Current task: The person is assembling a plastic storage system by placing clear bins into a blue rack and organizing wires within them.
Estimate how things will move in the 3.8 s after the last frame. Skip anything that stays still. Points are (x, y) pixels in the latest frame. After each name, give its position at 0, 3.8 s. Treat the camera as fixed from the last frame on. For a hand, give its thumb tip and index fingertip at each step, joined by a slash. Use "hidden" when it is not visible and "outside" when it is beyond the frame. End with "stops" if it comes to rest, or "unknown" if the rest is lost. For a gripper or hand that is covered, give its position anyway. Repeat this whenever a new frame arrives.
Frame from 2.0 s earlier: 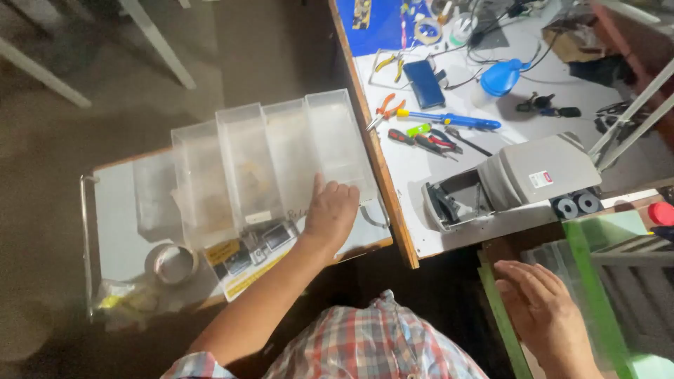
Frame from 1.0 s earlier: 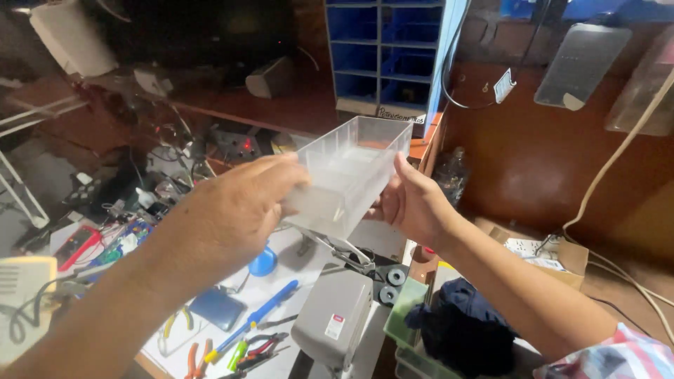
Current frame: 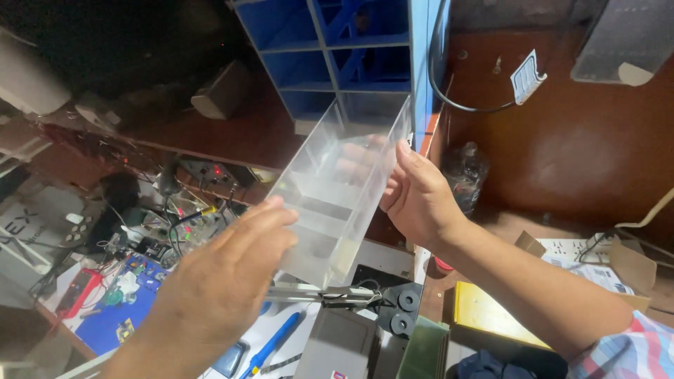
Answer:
clear plastic bin: (339, 184) (401, 93)
left hand: (273, 264)/(291, 248) outside
right hand: (397, 145)/(365, 141) (394, 164)/(409, 183)

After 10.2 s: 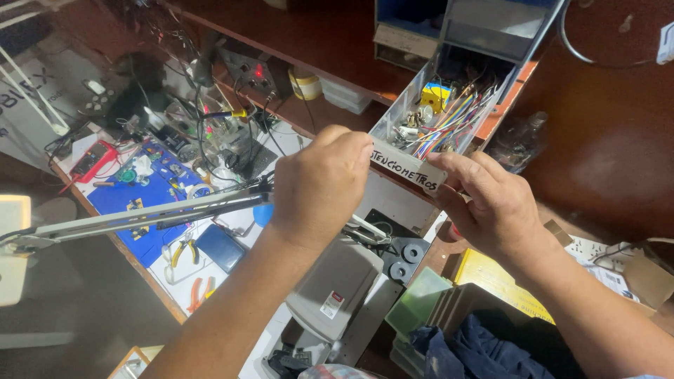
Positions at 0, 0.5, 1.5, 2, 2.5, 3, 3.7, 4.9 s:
left hand: (366, 145)/(361, 153) (361, 155)/(361, 160) (345, 166)/(328, 175) outside outside outside outside outside

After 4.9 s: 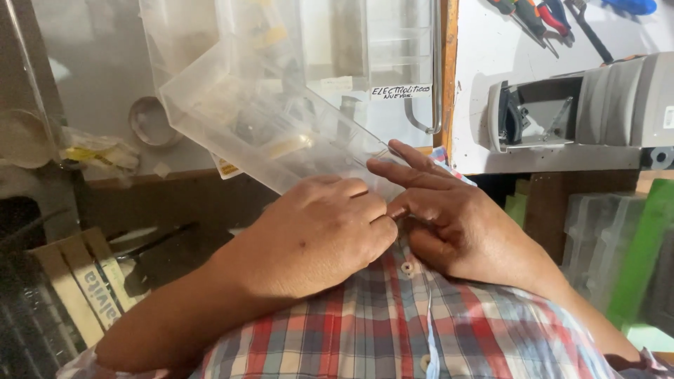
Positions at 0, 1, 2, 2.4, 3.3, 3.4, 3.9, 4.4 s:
clear plastic bin: (276, 128) (268, 151) (259, 165) (260, 161) (264, 101) (249, 47) (253, 15) (256, 13)
white RELEX label: hidden (398, 223) (403, 223) (397, 212) (614, 142) (583, 152) (464, 184) (400, 184)
left hand: (373, 221)/(357, 243) (360, 213)/(356, 238) (354, 219)/(356, 243) (361, 219)/(356, 243) (340, 189)/(341, 191) (322, 140)/(322, 145) (296, 90)/(297, 64) (411, 164)/(409, 169)
right hand: (409, 228)/(380, 221) (407, 216)/(406, 219) (424, 221)/(426, 223) (392, 229)/(414, 237) (616, 146)/(645, 123) (584, 158)/(587, 133) (476, 178)/(473, 180) (395, 180)/(397, 160)

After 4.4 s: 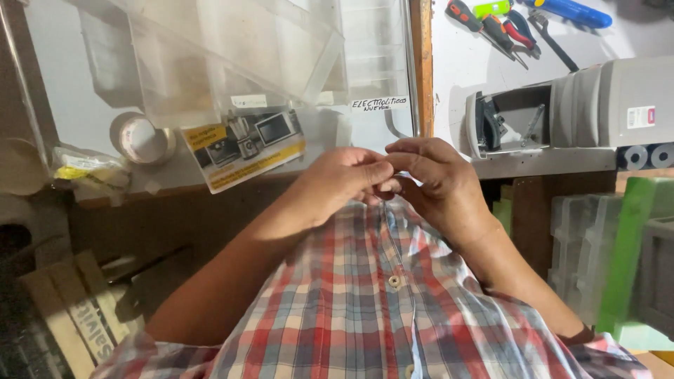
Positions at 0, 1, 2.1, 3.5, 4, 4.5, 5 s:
clear bin with dividers: (376, 48) (409, 41) outside outside outside outside outside
white ELECTROLITICOS NUEVOS label: (379, 103) (421, 100) hidden hidden hidden (603, 361) (604, 333)
left hand: (393, 165)/(393, 172) (319, 199)/(315, 212) (637, 345)/(599, 346) (646, 363)/(614, 373) (655, 368)/(612, 366) (654, 359)/(616, 352) (659, 355)/(623, 356)
right hand: (380, 183)/(381, 163) (458, 69)/(467, 85) (582, 370)/(569, 373) outside outside (602, 375)/(585, 364) outside

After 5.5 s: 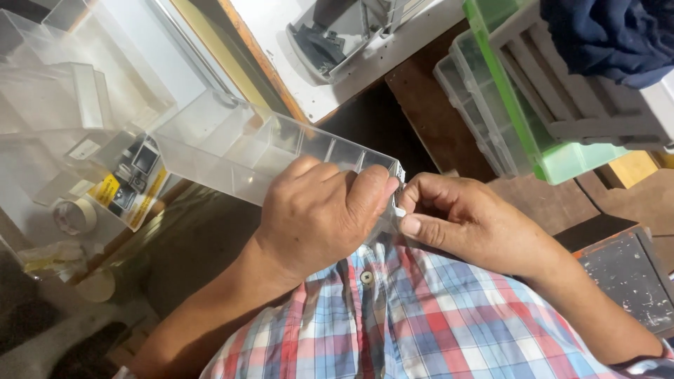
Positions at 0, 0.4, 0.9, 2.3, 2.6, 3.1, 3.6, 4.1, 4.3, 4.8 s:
clear bin with dividers: (272, 156) (280, 163) (293, 155) (309, 69) (275, 71) (203, 68) (181, 32) outside outside hidden
white ELECTROLITICOS NUEVOS label: (399, 200) (412, 191) (452, 134) hidden hidden hidden hidden hidden hidden hidden
left hand: (386, 172)/(360, 199) (384, 186)/(367, 187) (396, 204)/(385, 154) (190, 164)/(224, 160) (177, 185)/(165, 140) (119, 182)/(138, 169) (149, 153)/(155, 106) (158, 68)/(177, 5) outside outside
right hand: (399, 218)/(416, 230) (423, 191)/(440, 202) (450, 152)/(456, 150) (340, 95)/(341, 48) (297, 88)/(302, 49) (217, 77)/(226, 41) (203, 82)/(204, 9) outside outside unknown

